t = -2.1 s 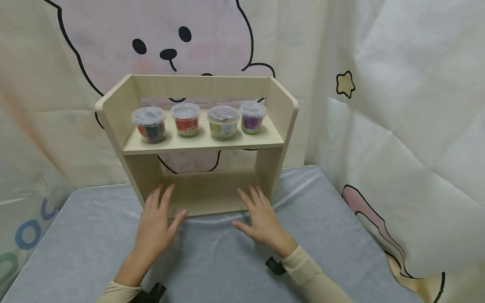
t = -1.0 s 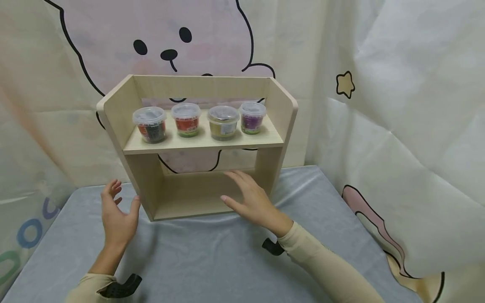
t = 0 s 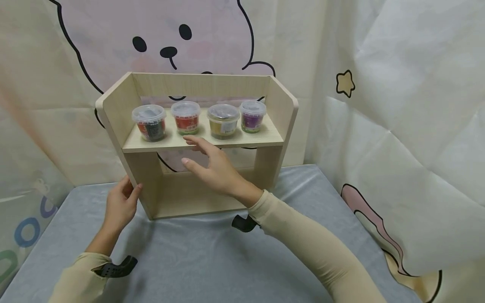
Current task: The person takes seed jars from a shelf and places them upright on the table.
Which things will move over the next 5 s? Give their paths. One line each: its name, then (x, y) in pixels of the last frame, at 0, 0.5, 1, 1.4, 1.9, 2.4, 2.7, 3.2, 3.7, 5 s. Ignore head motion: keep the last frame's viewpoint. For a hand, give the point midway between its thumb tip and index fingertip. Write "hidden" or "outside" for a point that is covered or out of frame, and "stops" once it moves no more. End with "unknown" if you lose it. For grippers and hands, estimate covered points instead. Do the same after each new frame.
seed jar with black and red label: (150, 123) (150, 123) (150, 123) (149, 121) (146, 123) (145, 126) (145, 139) (153, 164) (167, 200) (176, 257)
right hand: (186, 148) (163, 128) (152, 117) (153, 113) (147, 116) (145, 121) (146, 134) (158, 163) (171, 202) (179, 259)

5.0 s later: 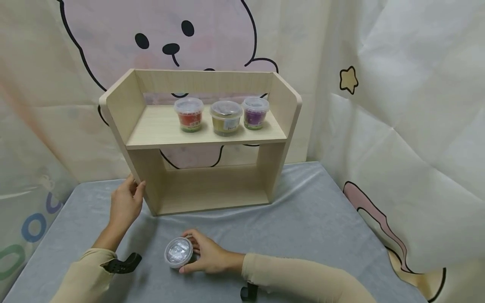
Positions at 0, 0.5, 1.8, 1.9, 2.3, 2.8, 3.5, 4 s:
right hand: (182, 255) (185, 228) (197, 142) (198, 137) (197, 119) (187, 112) (192, 104) (190, 105)

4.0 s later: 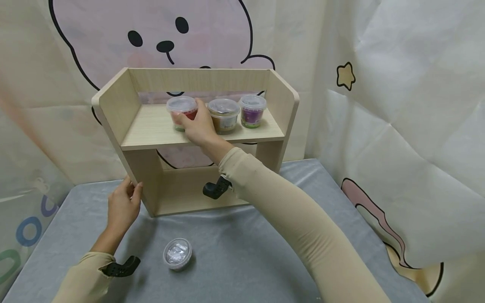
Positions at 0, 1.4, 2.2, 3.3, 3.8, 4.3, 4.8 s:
seed jar with red label: (183, 113) (178, 141) (193, 180) (205, 225) (205, 244) stops
right hand: (186, 104) (185, 135) (200, 178) (210, 226) (211, 244) stops

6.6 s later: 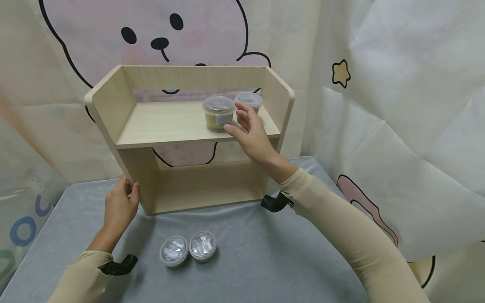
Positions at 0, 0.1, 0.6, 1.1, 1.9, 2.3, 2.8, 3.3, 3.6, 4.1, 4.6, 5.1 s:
seed jar with yellow contents: (219, 114) (219, 114) (214, 114) (212, 115) (215, 119) (225, 138) (233, 166) (236, 199) (237, 219) (236, 239) (232, 243) (233, 244)
right hand: (234, 113) (233, 111) (225, 105) (214, 108) (219, 115) (233, 134) (239, 162) (241, 198) (243, 218) (241, 238) (239, 243) (243, 228)

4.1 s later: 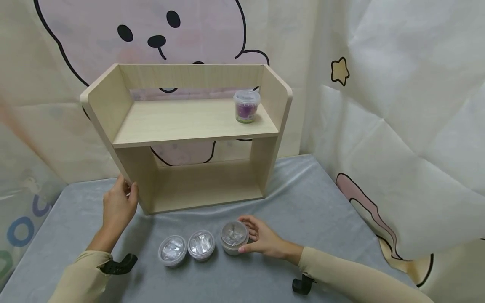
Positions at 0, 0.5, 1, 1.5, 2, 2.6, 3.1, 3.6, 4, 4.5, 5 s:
seed jar with purple label: (246, 106) (246, 106) (246, 106) (246, 106) (246, 106) (246, 106) (246, 106) (248, 106) (247, 107) (244, 107) (238, 112)
right hand: (240, 236) (237, 242) (242, 227) (248, 183) (256, 146) (260, 118) (257, 102) (254, 96) (246, 99) (242, 102) (237, 108)

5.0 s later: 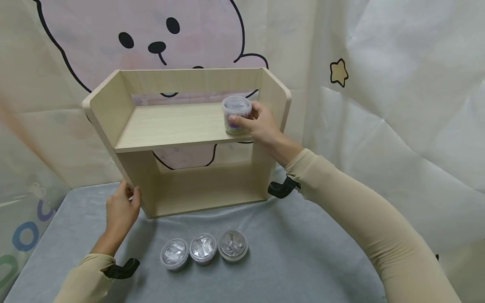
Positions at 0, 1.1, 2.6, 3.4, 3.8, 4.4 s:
seed jar with purple label: (236, 114) (240, 140) (259, 198) (263, 222) (264, 235) (264, 239)
right hand: (236, 110) (242, 137) (261, 199) (265, 222) (267, 234) (267, 240)

